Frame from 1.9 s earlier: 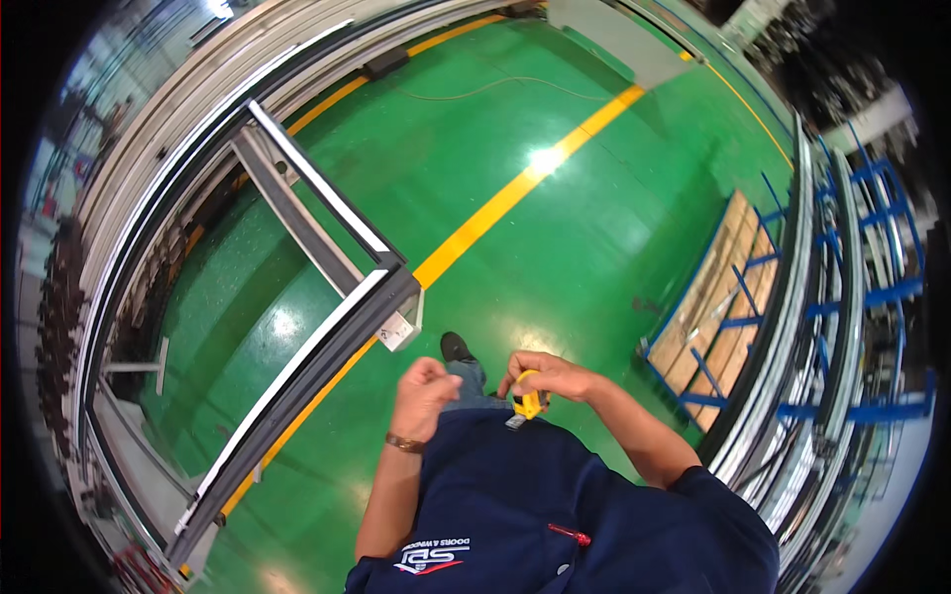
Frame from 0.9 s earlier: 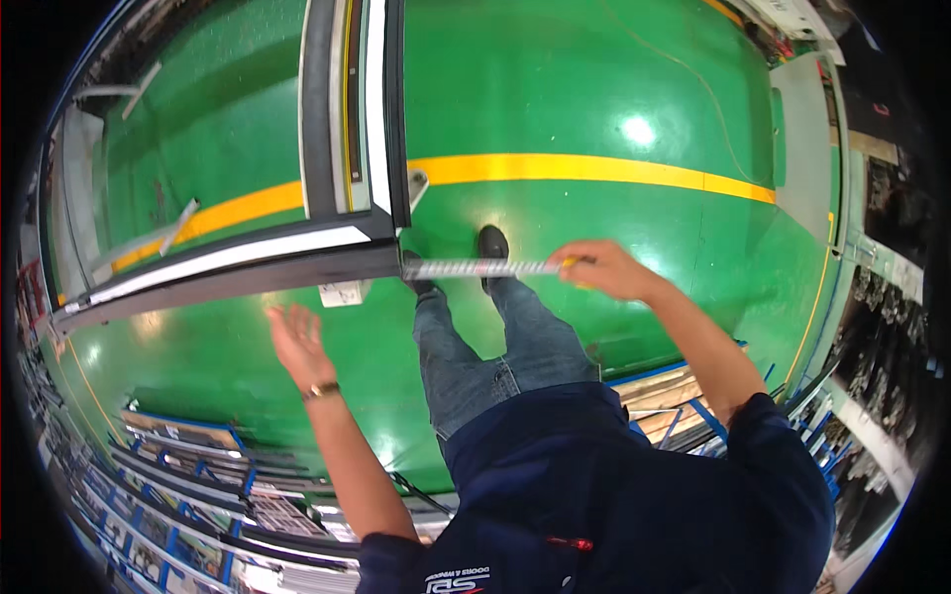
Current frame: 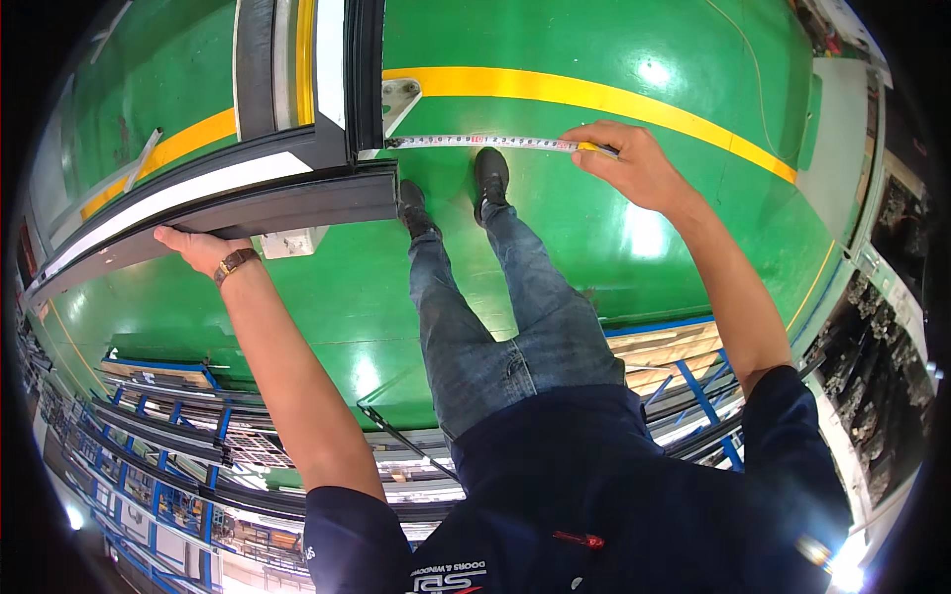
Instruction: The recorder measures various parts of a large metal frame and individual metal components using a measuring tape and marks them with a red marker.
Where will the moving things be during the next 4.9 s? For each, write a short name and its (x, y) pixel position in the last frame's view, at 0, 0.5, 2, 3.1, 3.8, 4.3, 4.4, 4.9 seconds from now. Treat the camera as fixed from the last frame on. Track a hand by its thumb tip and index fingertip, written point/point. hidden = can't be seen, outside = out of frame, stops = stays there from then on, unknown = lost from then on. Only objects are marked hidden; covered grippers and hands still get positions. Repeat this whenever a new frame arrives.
yellow tape measure: (591, 148) (586, 146) (579, 151) (578, 145) (580, 143) (619, 175) (624, 196) (246, 412)
long dark gray metal profile: (215, 220) (221, 214) (217, 217) (217, 219) (219, 219) (172, 223) (158, 230) hidden
left hand: (154, 233)/(173, 205) (161, 225)/(178, 192) (156, 225)/(173, 198) (157, 224)/(174, 197) (159, 223)/(178, 196) (163, 223)/(193, 200) (168, 230)/(200, 202) (244, 401)/(253, 375)
right hand: (579, 157)/(568, 141) (576, 154)/(567, 141) (568, 158)/(562, 149) (570, 154)/(561, 144) (573, 153)/(566, 144) (614, 157)/(600, 155) (632, 167)/(604, 159) (222, 405)/(223, 384)

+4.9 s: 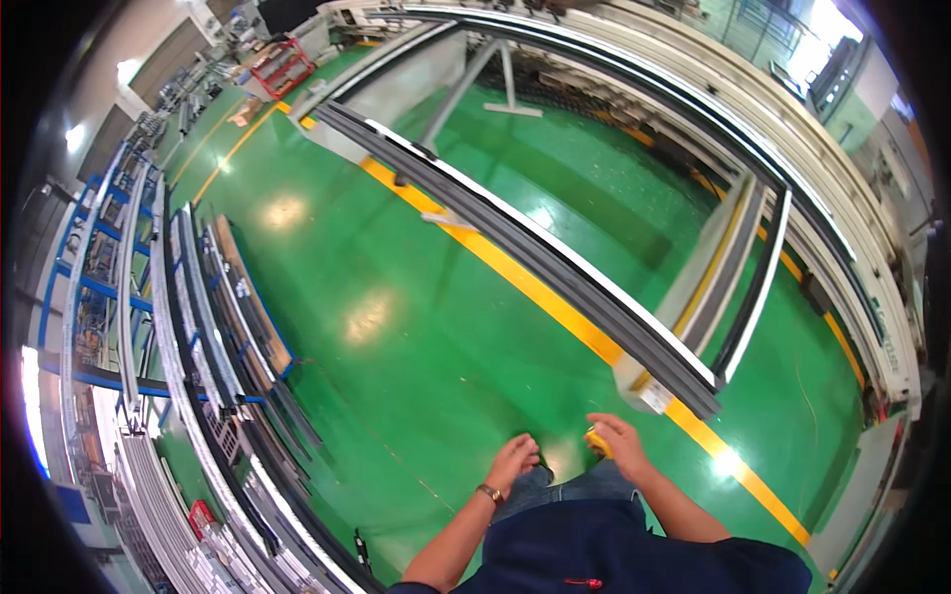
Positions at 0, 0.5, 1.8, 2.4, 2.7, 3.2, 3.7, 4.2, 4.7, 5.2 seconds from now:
yellow tape measure: (597, 441) (407, 344) (269, 172) (262, 138) (279, 120) (306, 114) (306, 114) (307, 114) (308, 115) hidden
left hand: (528, 442)/(529, 437) (396, 337)/(419, 332) (278, 163)/(278, 171) (271, 132)/(271, 138) (288, 116)/(287, 122) (313, 113)/(312, 117) stops
right hand: (601, 423)/(593, 418) (390, 338)/(389, 333) (276, 163)/(283, 161) (294, 130)/(300, 133) (290, 146)/(293, 151) (277, 154)/(278, 159) stops

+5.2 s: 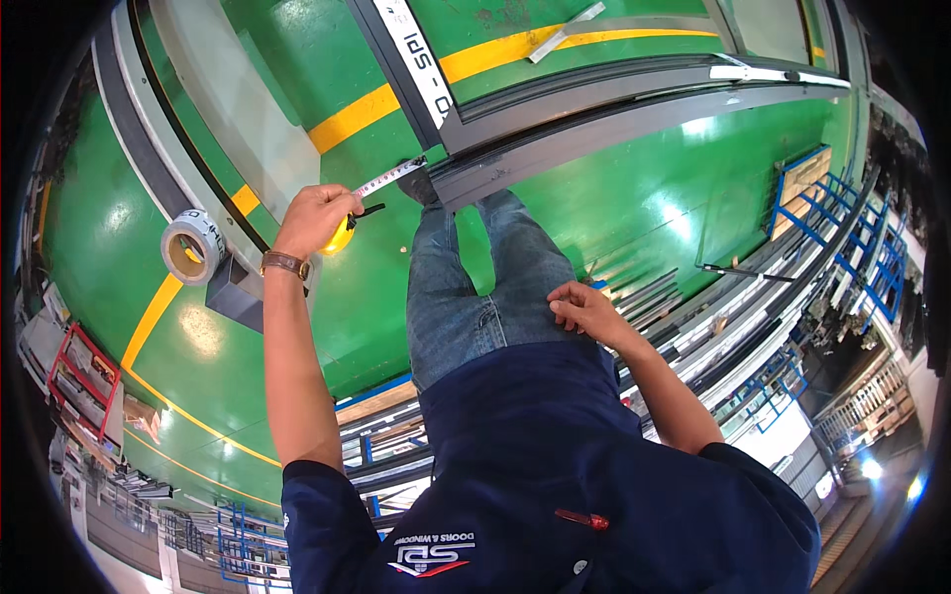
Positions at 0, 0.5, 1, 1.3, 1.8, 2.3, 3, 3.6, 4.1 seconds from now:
yellow tape measure: hidden hidden (325, 284) (381, 354) hidden hidden hidden hidden hidden
red marker pen: (584, 520) (584, 520) (584, 520) (584, 520) (584, 520) (584, 520) (744, 426) (798, 359) (719, 238)
right hand: (553, 305)/(551, 302) (552, 304)/(550, 301) (554, 302)/(549, 298) (562, 299)/(558, 295) (639, 288)/(631, 283) (690, 257)/(682, 249) (815, 455)/(804, 468) (879, 404)/(872, 410) (809, 269)/(800, 263)

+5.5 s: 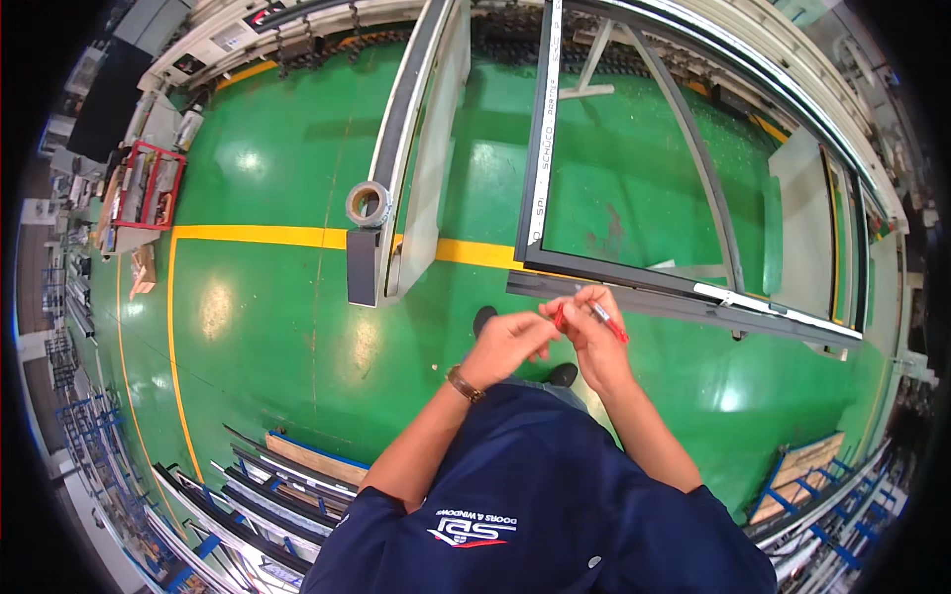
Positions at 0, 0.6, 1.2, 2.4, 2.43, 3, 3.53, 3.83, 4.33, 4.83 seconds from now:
red marker pen: (602, 316) (574, 343) (593, 374) (641, 429) (643, 425) (641, 417) (617, 411) (610, 408) (621, 412) (661, 421)
short dark gray metal angle piece: (361, 267) (361, 250) (525, 295) (682, 332) (681, 331) (683, 321) (678, 320) (676, 319) (675, 320) (684, 318)
left hand: (542, 321)/(548, 334) (376, 261)/(336, 245) (502, 314)/(518, 264) (707, 344)/(683, 316) (704, 339)/(681, 311) (696, 287)/(688, 279) stops
right hand: (571, 310)/(578, 299) (532, 322)/(538, 306) (603, 344)/(602, 352) (685, 383)/(696, 384) (686, 378)/(697, 380) (691, 349)/(700, 356) (683, 351)/(691, 356) (677, 351)/(685, 356) (681, 353)/(688, 356) (720, 356)/(708, 351)

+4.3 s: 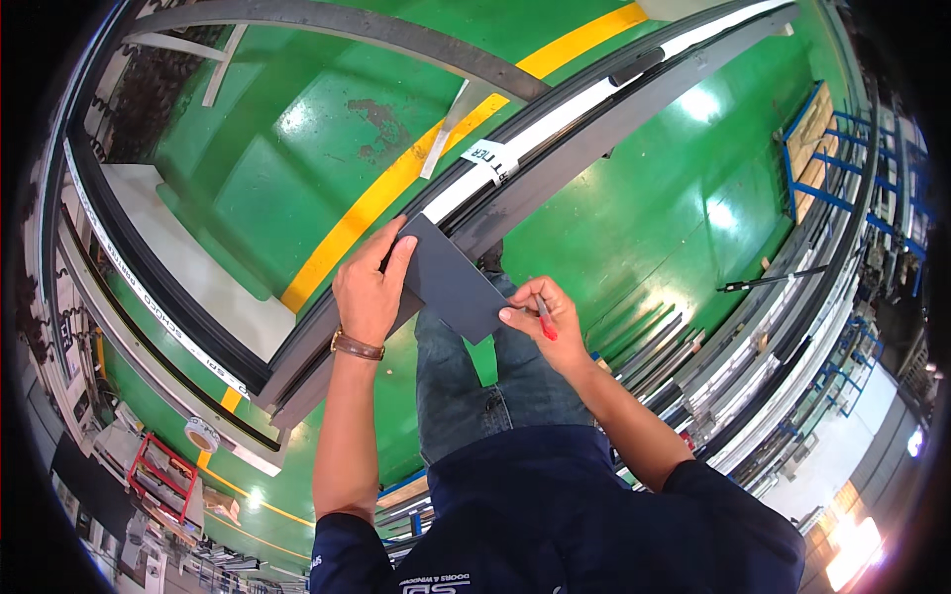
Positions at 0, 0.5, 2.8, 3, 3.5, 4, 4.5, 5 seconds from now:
red marker pen: (544, 316) (594, 300) (497, 260) (497, 260) (560, 280) (556, 298) (566, 295) (567, 294)
short dark gray metal angle piece: (450, 279) (451, 280) (451, 281) (452, 282) (451, 279) (478, 255) stops
left hand: (410, 242)/(400, 224) (410, 238)/(398, 221) (411, 240)/(398, 222) (412, 240)/(399, 223) (411, 240)/(398, 222) (439, 211)/(427, 195) (448, 203)/(433, 188) (445, 204)/(430, 189)
right hand: (502, 312)/(518, 302) (572, 265)/(551, 261) (470, 254)/(479, 248) (470, 255)/(479, 249) (527, 264)/(532, 254) (527, 288)/(538, 282) (537, 285)/(546, 276) (536, 283)/(548, 276)

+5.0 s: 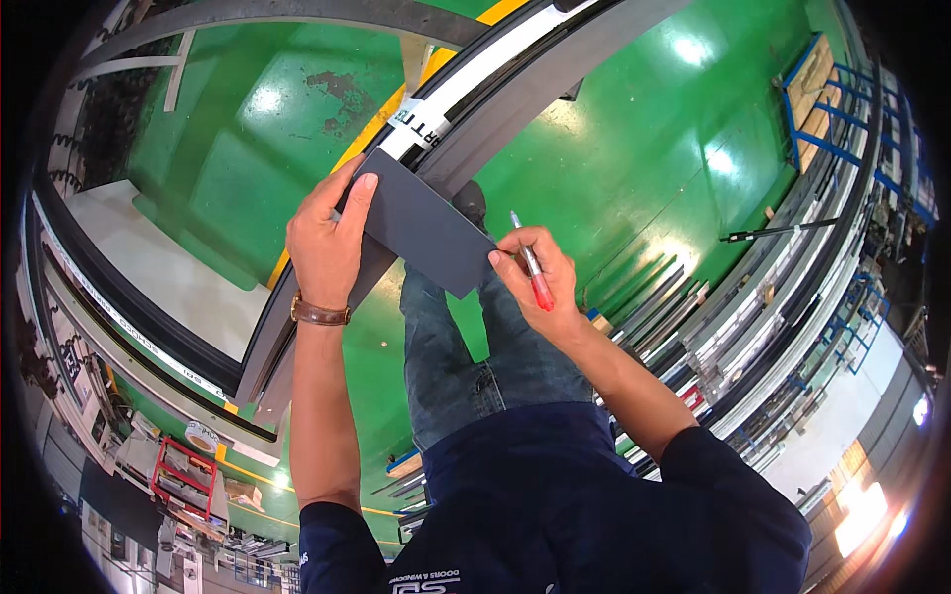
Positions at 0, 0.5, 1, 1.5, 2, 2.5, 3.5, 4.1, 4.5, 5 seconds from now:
red marker pen: (532, 264) (535, 264) (537, 264) (533, 218) (482, 187) (483, 186) (556, 221) (513, 290) (673, 312) (823, 240)
short dark gray metal angle piece: (423, 223) (425, 223) (425, 222) (427, 224) (427, 227) (429, 225) (428, 223) (387, 282) (546, 290) (776, 180)
left hand: (370, 178)/(358, 162) (371, 177)/(359, 161) (372, 179)/(360, 161) (371, 179)/(357, 162) (373, 180)/(358, 162) (374, 181)/(358, 162) (374, 180)/(357, 163) (302, 246)/(295, 213) (456, 235)/(437, 181) (705, 116)/(711, 95)
right hand: (494, 255)/(508, 245) (495, 258)/(508, 245) (497, 258)/(510, 244) (502, 199)/(491, 187) (444, 183)/(456, 178) (446, 183)/(458, 179) (520, 206)/(522, 192) (464, 298)/(488, 283) (628, 318)/(652, 296) (806, 252)/(818, 233)

